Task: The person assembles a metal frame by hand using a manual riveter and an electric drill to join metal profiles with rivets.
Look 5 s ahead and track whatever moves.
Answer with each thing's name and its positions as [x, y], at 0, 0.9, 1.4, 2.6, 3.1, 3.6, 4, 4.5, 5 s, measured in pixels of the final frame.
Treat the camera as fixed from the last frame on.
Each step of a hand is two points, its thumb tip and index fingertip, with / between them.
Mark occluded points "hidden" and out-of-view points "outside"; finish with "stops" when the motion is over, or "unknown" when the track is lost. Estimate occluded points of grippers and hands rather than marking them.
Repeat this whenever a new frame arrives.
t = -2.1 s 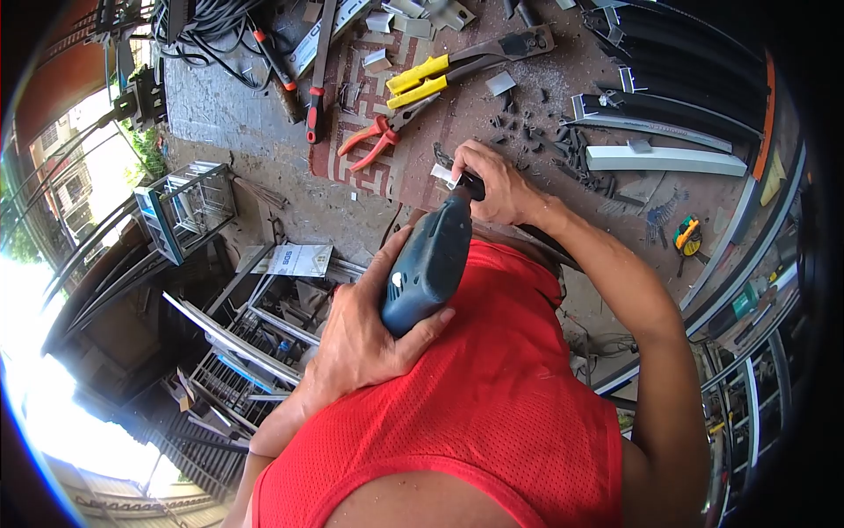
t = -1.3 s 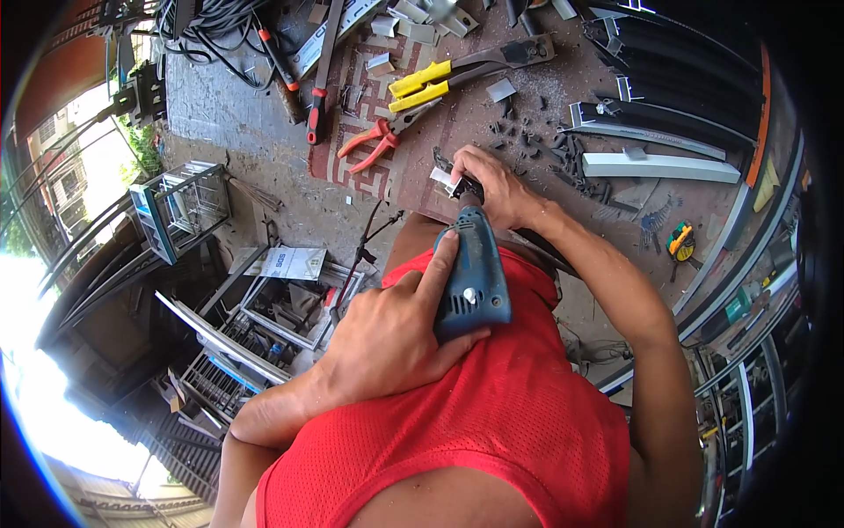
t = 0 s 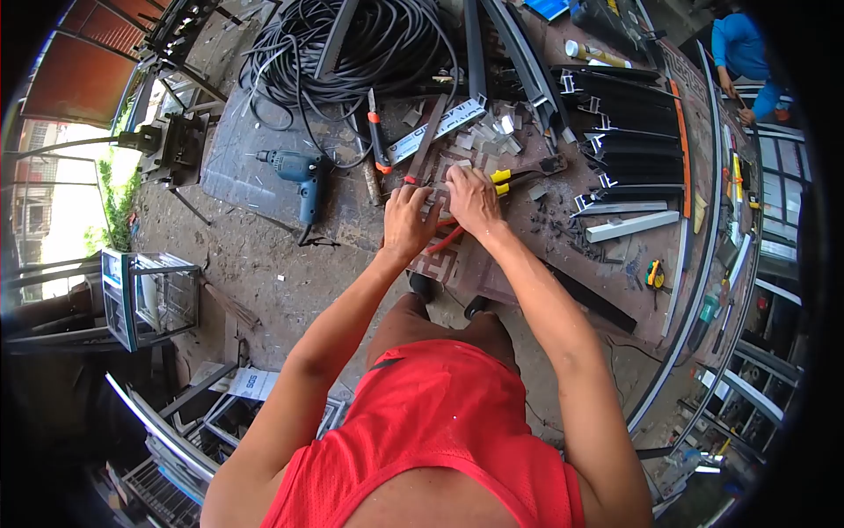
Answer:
yellow-handled hand riveter: [517, 177] [519, 168] [530, 246] [537, 333] [515, 296] [491, 309] [499, 313] stops
black metal profile with silver end bracket: [561, 280] [561, 280] [561, 280] [561, 280] [573, 288] stops
small silver rivet: hidden [624, 317] [629, 293] [601, 266] hidden hidden hidden hidden hidden
left hand: [435, 206]/[430, 190] [519, 187]/[522, 158] [543, 256]/[517, 231] [553, 336]/[523, 313] [521, 302]/[505, 287] [517, 303]/[505, 290] [516, 299]/[500, 287] [501, 337]/[477, 345] [503, 354]/[476, 352]
right hand: [450, 181]/[450, 177] [629, 321]/[628, 312] [636, 293]/[632, 289] [608, 269]/[599, 257] [524, 276]/[536, 251] [524, 279]/[533, 255] [524, 284]/[513, 289] [545, 244]/[510, 267] [542, 251]/[507, 271]

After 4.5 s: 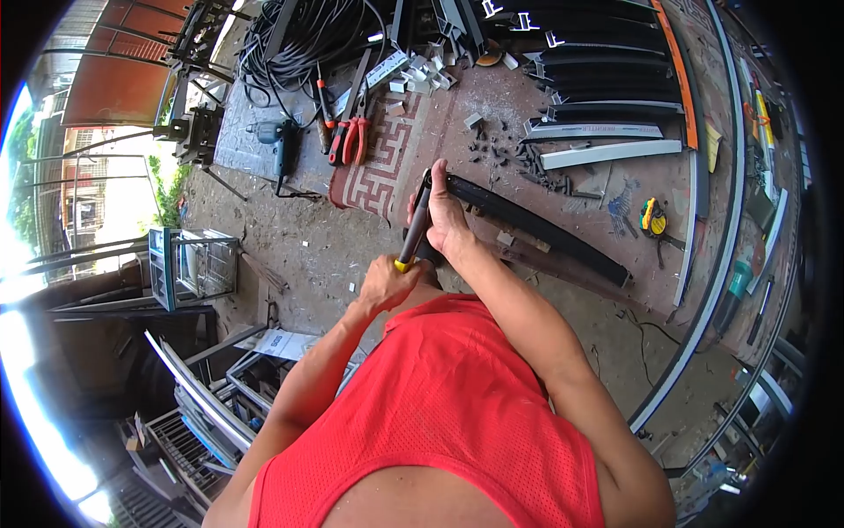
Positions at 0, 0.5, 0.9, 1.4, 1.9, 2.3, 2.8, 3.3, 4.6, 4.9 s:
yellow-handled hand riveter: [414, 238] [410, 239] [412, 234] [413, 235] [416, 235] [325, 213] [243, 157] [273, 183] [402, 146] [438, 130]
left hand: [421, 267]/[400, 276] [420, 285]/[401, 284] [414, 275]/[394, 260] [401, 267]/[379, 255] [422, 264]/[400, 274] [323, 250]/[326, 255] [234, 185]/[223, 158] [268, 168]/[272, 163] [391, 113]/[393, 124] [424, 96]/[425, 107]
right hand: [445, 158]/[421, 189] [445, 167]/[420, 195] [440, 168]/[418, 196] [454, 172]/[429, 194] [472, 206]/[488, 179] [468, 202]/[480, 181] [102, 333]/[66, 286] [300, 184]/[304, 170] [487, 250]/[483, 250] [484, 137]/[491, 144]

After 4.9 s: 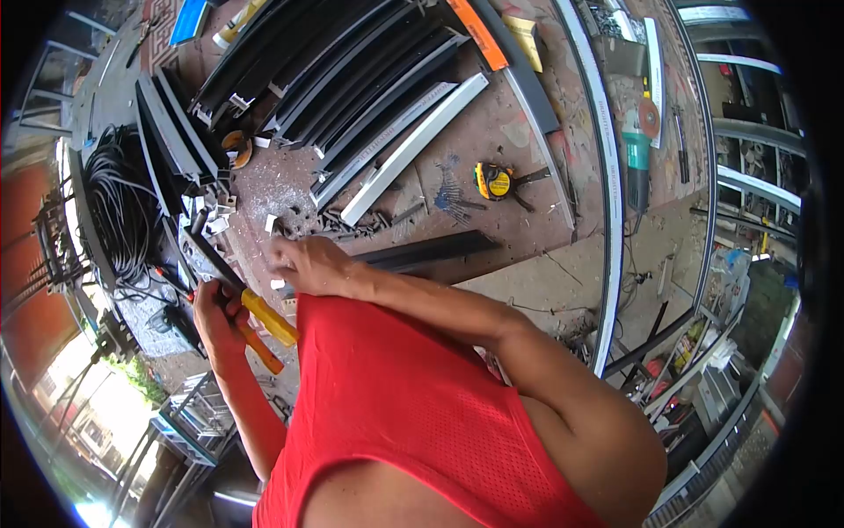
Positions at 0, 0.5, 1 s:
yellow-handled hand riveter: [241, 298] [249, 275] [265, 273]
left hand: [212, 282]/[219, 292] [227, 257]/[231, 261] [237, 267]/[245, 275]
right hand: [272, 280]/[284, 271] [605, 31]/[603, 31] [612, 24]/[614, 24]

